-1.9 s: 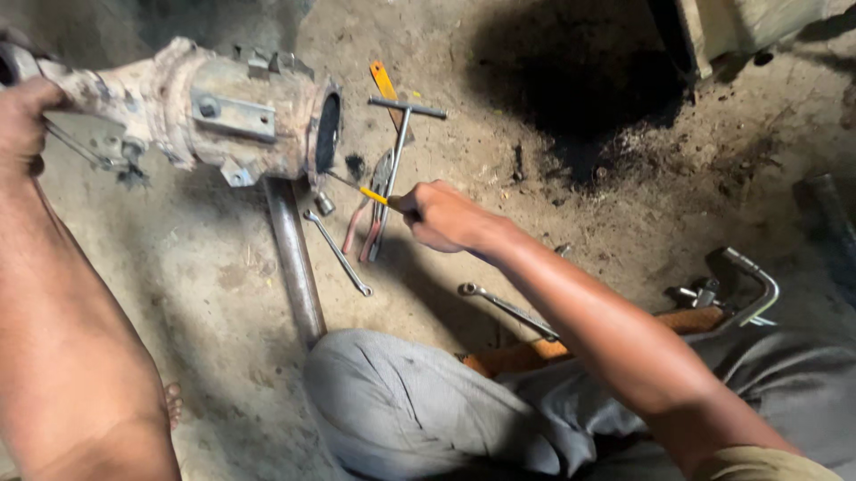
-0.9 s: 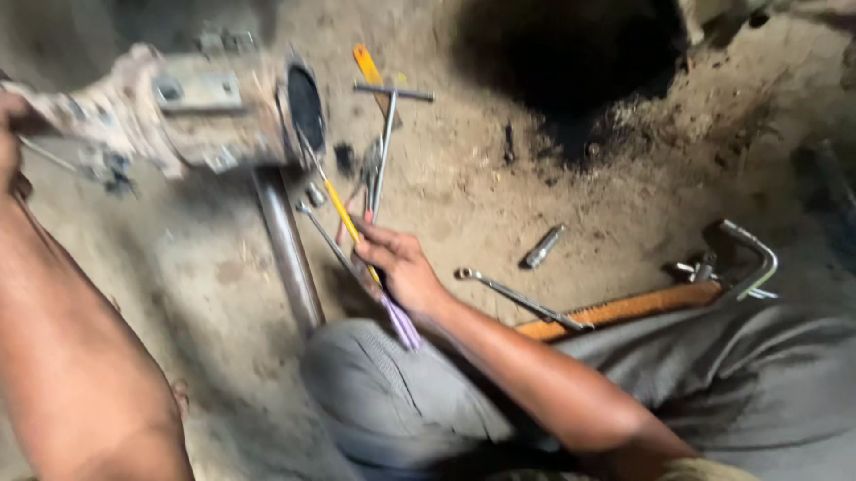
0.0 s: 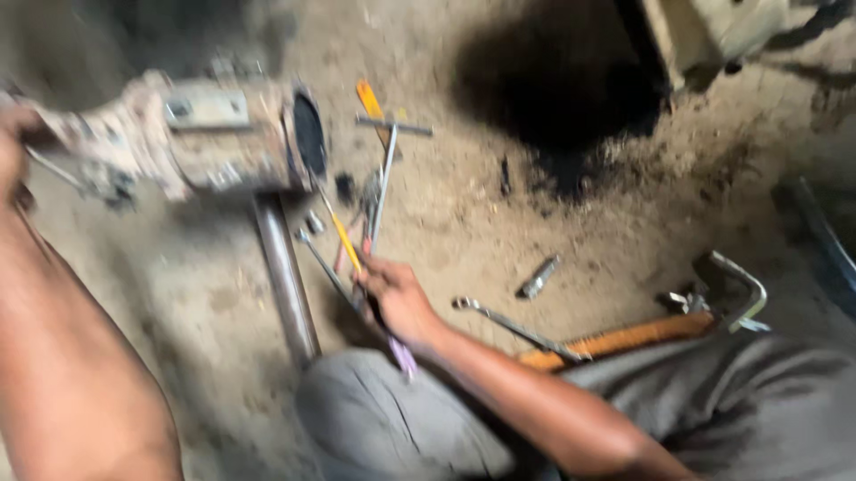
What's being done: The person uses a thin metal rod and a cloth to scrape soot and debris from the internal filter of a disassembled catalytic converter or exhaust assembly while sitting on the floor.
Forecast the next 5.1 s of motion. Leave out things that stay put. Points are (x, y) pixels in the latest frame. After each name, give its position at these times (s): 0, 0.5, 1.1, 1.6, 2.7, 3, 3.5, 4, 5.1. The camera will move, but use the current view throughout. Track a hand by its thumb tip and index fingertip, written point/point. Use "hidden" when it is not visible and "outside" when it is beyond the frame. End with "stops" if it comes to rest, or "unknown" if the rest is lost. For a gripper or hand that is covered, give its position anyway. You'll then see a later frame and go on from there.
pale exhaust housing with flanged pipe: (174, 135) (176, 144) (171, 144) (178, 139) (181, 136) (189, 131) (191, 133) (201, 140) (201, 133)
yellow screwdriver with purple handle: (360, 271) (358, 256) (349, 251) (354, 228) (362, 235) (372, 179) (376, 181) (382, 188) (401, 170)
left hand: (47, 130)/(64, 138) (48, 134)/(64, 142) (48, 132)/(64, 141) (42, 124)/(59, 133) (53, 124)/(68, 136) (57, 121)/(70, 129) (63, 123)/(67, 122) (76, 128)/(71, 119) (83, 130)/(59, 97)
right hand: (359, 269)/(344, 265) (360, 259)/(347, 237) (350, 257)/(338, 239) (352, 230)/(343, 221) (359, 233)/(355, 223) (378, 199)/(369, 173) (389, 204)/(375, 179) (395, 203)/(388, 191) (408, 180)/(399, 178)

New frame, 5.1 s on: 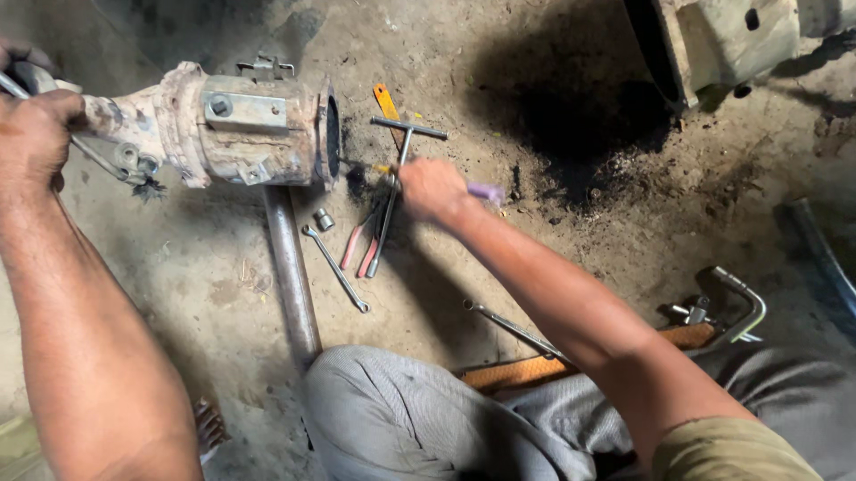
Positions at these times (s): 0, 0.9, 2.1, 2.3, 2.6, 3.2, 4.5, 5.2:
pale exhaust housing with flanged pipe: (203, 127) (209, 138) (210, 129) (211, 127) (221, 130) (238, 143) (359, 142) (350, 127)
yellow screwdriver with purple handle: (408, 174) (425, 167) (463, 108) (452, 138) (425, 171) (553, 236) (598, 224) (599, 224)
left hand: (80, 118)/(56, 83) (75, 134)/(48, 96) (72, 133)/(50, 95) (84, 114)/(75, 95) (91, 120)/(71, 89) (122, 113)/(74, 88) (519, 137)/(456, 58) (501, 123)/(473, 54)
right hand: (415, 184)/(405, 182) (428, 176)/(426, 171) (460, 121)/(453, 114) (448, 148)/(444, 139) (429, 172)/(427, 166) (554, 244)/(552, 227) (599, 242)/(598, 217) (610, 246)/(604, 222)

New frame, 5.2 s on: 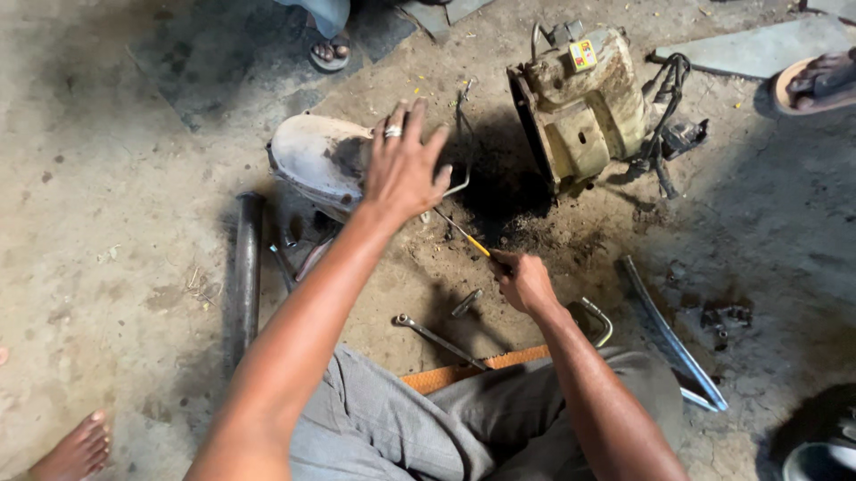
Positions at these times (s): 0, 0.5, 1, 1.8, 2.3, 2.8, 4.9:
yellow screwdriver with purple handle: (488, 254) (488, 252) (484, 260) (504, 280) stops
left hand: (439, 170)/(428, 130) (343, 223)/(341, 220) (386, 196)/(386, 196) (389, 205)/(387, 207) (345, 188)/(336, 189) (281, 195)/(274, 191) unknown
right hand: (495, 266)/(491, 253) (494, 267)/(490, 254) (486, 269)/(487, 258) (505, 280)/(504, 273) (542, 265)/(547, 240) (540, 270)/(545, 259) (450, 108)/(452, 105)

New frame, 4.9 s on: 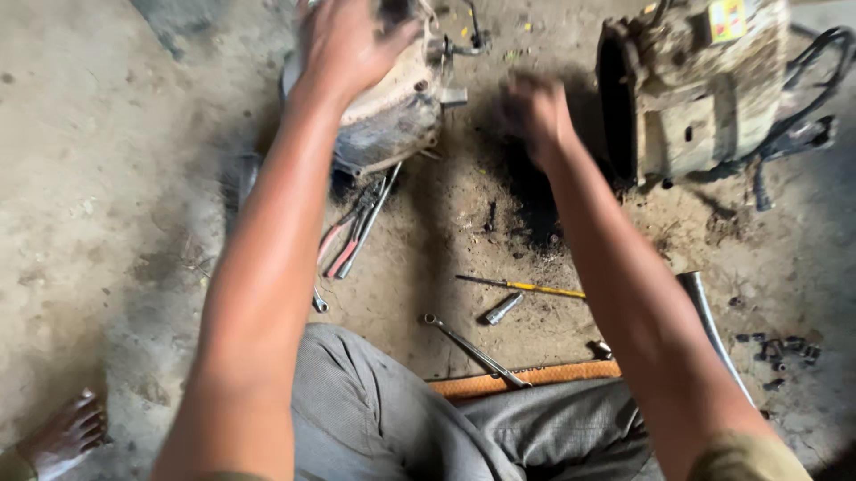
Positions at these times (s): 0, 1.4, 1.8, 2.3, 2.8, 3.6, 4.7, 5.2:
olive exhaust filter housing with cables: (695, 91) (695, 91) (695, 91) (679, 99) (670, 124) (693, 164) (692, 156) hidden
small yellow matchbox: (726, 20) (726, 20) (726, 20) (726, 20) (710, 103) (646, 309) (646, 309) (621, 298)
right hand: (509, 87)/(509, 80) (630, 268)/(639, 248) (677, 255)/(691, 238) (732, 175)/(792, 173) (739, 173)/(673, 174) (773, 208)/(762, 197) (770, 201)/(750, 194) (590, 298)/(598, 269)

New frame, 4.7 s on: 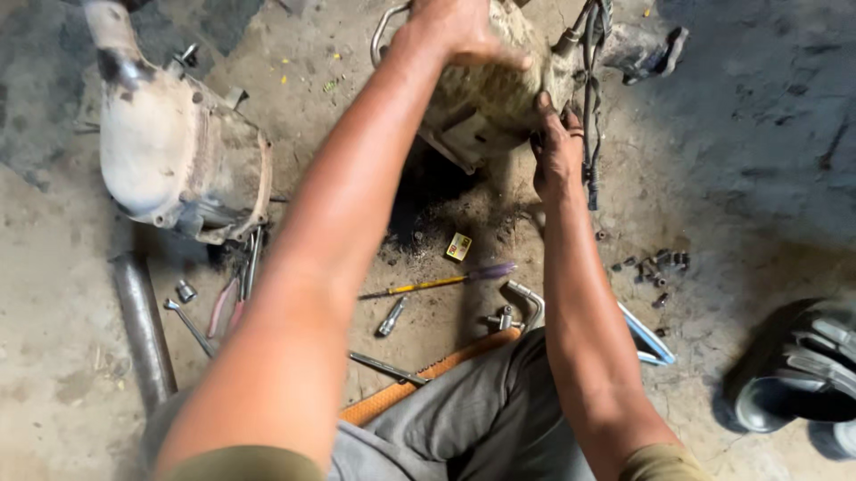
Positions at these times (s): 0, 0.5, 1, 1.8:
small yellow matchbox: (459, 246) (444, 237) (471, 246) (512, 259)
right hand: (550, 94)/(556, 90) (456, 242)/(460, 212) (471, 253)/(487, 236) (483, 170)/(516, 150)

